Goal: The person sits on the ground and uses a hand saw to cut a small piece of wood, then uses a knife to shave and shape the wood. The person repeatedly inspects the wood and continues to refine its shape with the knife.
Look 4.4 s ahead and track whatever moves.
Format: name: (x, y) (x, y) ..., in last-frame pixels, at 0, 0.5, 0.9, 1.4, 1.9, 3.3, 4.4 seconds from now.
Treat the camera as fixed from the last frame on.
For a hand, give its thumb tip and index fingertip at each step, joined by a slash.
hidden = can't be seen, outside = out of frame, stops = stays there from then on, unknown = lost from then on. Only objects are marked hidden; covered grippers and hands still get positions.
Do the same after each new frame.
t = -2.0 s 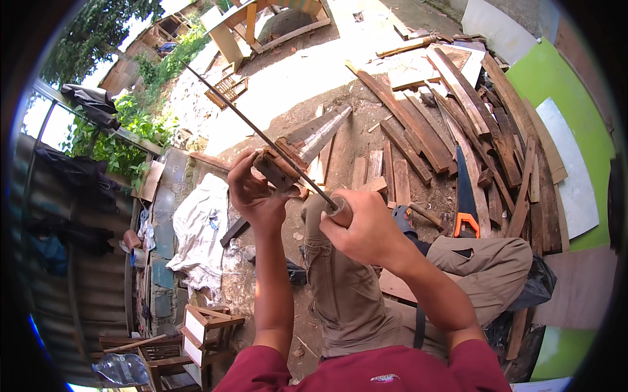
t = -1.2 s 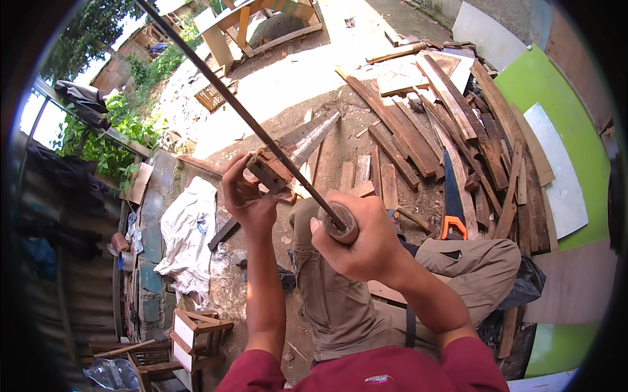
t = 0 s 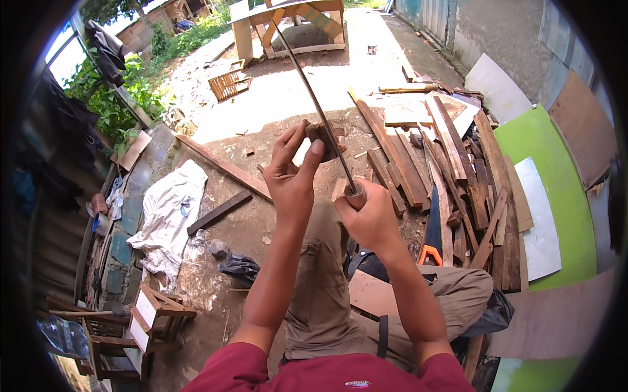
machete with wooden handle: (319, 110) (354, 96) (323, 115) (329, 106) (328, 105) (324, 130) (291, 127)
long dark wooden beam with white stripe: (329, 140) (329, 142) (335, 143) (330, 142) (335, 150) (338, 155) (319, 156)
left hand: (318, 146)/(303, 124) (317, 147)/(305, 128) (320, 150)/(306, 127) (316, 146)/(303, 127) (313, 158)/(300, 139) (314, 164)/(302, 158) (273, 171)/(271, 170)
right hand: (342, 197)/(349, 202) (338, 199)/(345, 208) (338, 208)/(346, 214) (341, 205)/(353, 216) (340, 207)/(347, 213) (342, 211)/(350, 217) (315, 218)/(325, 221)

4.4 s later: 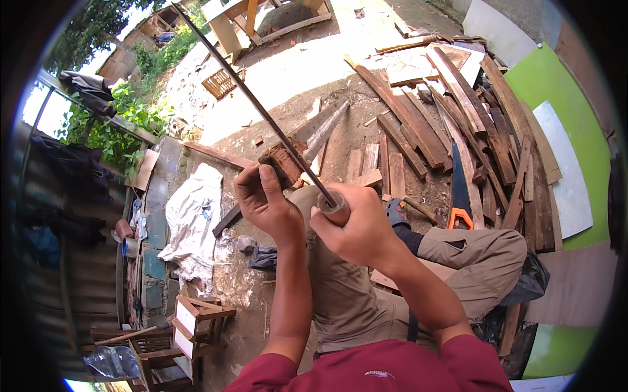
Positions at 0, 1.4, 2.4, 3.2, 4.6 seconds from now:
machete with wooden handle: (267, 118) (296, 152) (358, 108) (392, 130) (317, 188)
long dark wooden beam with white stripe: (309, 140) (325, 144) (334, 162) (350, 157) (343, 146)
left hand: (262, 168)/(260, 167) (321, 195)/(280, 162) (343, 228)/(314, 201) (365, 243)/(327, 207) (347, 214)/(299, 177)
right hand: (315, 211)/(327, 211) (347, 225)/(361, 226) (345, 190)/(351, 196) (361, 209)/(362, 199) (369, 248)/(376, 227)

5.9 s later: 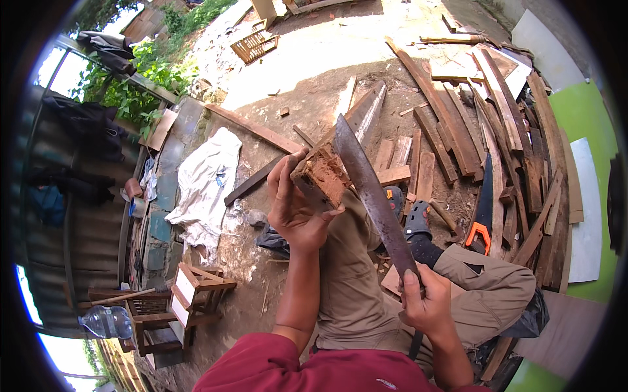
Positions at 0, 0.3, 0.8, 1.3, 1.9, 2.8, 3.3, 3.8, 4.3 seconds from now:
machete with wooden handle: (378, 206) (376, 215) (376, 208) (402, 162) (432, 205) (342, 185) (315, 176) (474, 227) (432, 201)
long dark wooden beam with white stripe: (351, 132) (353, 134) (359, 137) (354, 138) (350, 153) (351, 146) (335, 141) (322, 152) (327, 145)
left hand: (345, 210)/(285, 154) (349, 220)/(294, 161) (358, 226)/(307, 169) (343, 210)/(290, 155) (342, 221)/(291, 180) (342, 227)/(288, 178) (312, 215)/(263, 169) (305, 216)/(256, 185) (309, 209)/(260, 190)
right hand: (404, 276)/(406, 283) (412, 283)/(417, 288) (401, 273)/(408, 273) (411, 214)/(396, 238) (420, 249)/(423, 244) (376, 254)/(381, 221) (351, 238)/(344, 203) (450, 267)/(469, 250) (426, 227)/(436, 207)

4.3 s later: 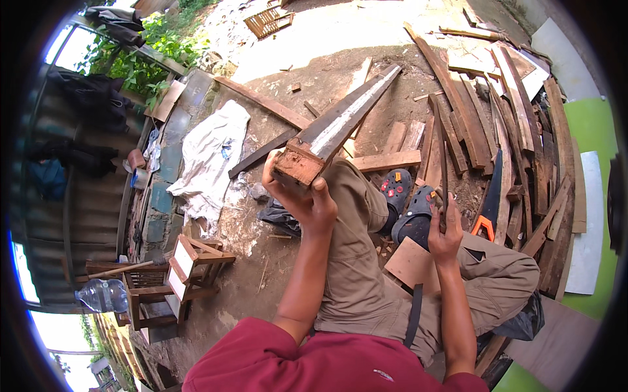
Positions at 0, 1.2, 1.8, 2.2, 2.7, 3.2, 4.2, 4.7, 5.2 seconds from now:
machete with wooden handle: (444, 186) (316, 178) (323, 187) (332, 182) (316, 166) (324, 186) (357, 179) (330, 180) (348, 134)
long dark wooden beam with white stripe: (345, 116) (358, 134) (357, 134) (357, 136) (355, 136) (357, 138) (351, 132) (347, 135) (336, 146)
left hand: (323, 180)/(271, 157) (360, 208)/(304, 180) (331, 213)/(318, 181) (335, 214)/(320, 183) (334, 211)/(318, 178) (331, 207)/(317, 179) (319, 211)/(312, 177) (319, 222)/(312, 191) (303, 217)/(300, 187)
right hand: (436, 213)/(448, 193) (395, 211)/(383, 188) (394, 223)/(387, 200) (393, 225)/(391, 205) (381, 233)/(381, 215) (392, 229)/(394, 213) (400, 236)/(402, 235) (377, 232)/(385, 216) (379, 196)/(377, 187)

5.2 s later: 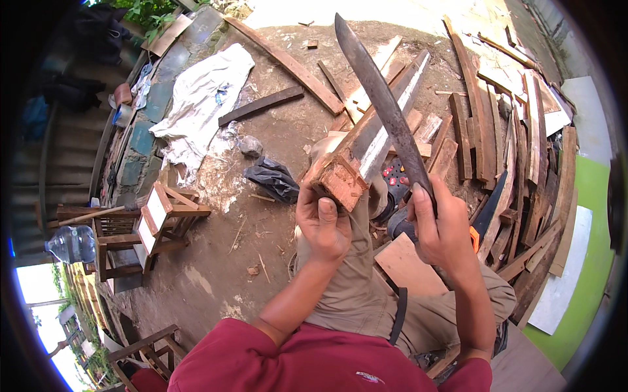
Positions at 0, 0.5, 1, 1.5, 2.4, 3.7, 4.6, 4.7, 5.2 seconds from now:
machete with wooden handle: (392, 118) (364, 157) (441, 175) (451, 204) (447, 184) hidden hidden hidden hidden
long dark wooden beam with white stripe: (378, 127) (402, 125) (380, 113) (374, 103) (346, 72) (348, 43) (446, 159) (446, 163) (430, 192)
left hand: (322, 205)/(318, 162) (361, 223)/(348, 169) (314, 202)/(308, 155) (291, 170)/(294, 132) (259, 101)/(247, 81) unknown
right hand: (411, 198)/(409, 187) (413, 238)/(421, 201) (441, 235)/(444, 212) (435, 233)/(447, 217) (450, 208)/(453, 203) (463, 206)/(476, 205) (516, 217)/(499, 217) (512, 219)/(498, 220) (469, 211)/(469, 212)

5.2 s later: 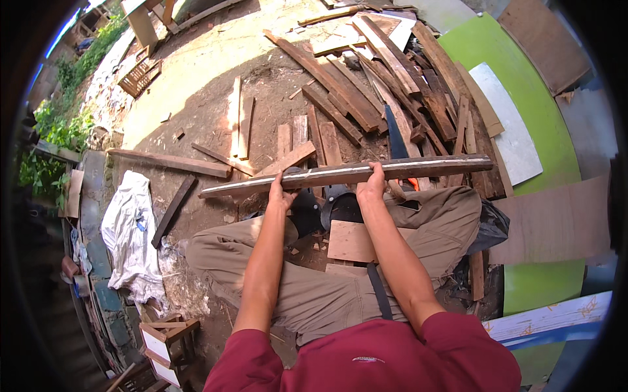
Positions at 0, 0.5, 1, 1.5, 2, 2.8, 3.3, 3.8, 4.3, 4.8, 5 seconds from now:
machete with wooden handle: hidden hidden (384, 175) (375, 167) (407, 183) (454, 167) stops
long dark wooden beam with white stripe: (339, 174) (307, 159) (313, 155) (320, 151) (249, 165) stops
short light wooden block: (282, 165) (282, 165) (282, 165) (282, 165) (282, 165) (282, 165) (282, 165) (282, 165) (259, 174) (230, 204) (218, 213)
left hand: (278, 170)/(286, 172) (268, 159)/(276, 158) (278, 182)/(279, 184) (291, 150)/(291, 153) (354, 127)/(344, 118) (387, 110)/(371, 99) (303, 130)/(305, 123) (269, 207)/(250, 199) (258, 206)/(242, 198) (225, 221)/(214, 225) (207, 252)/(199, 247)
right hand: (373, 161)/(375, 162) (373, 153)/(372, 152) (348, 146)/(350, 146) (379, 179)/(395, 180) (428, 193)/(433, 185) (487, 189)/(490, 191) (361, 183)/(367, 173) (368, 198)/(374, 187) (371, 198)/(376, 187) (385, 183)/(387, 175) (389, 183)/(388, 178)

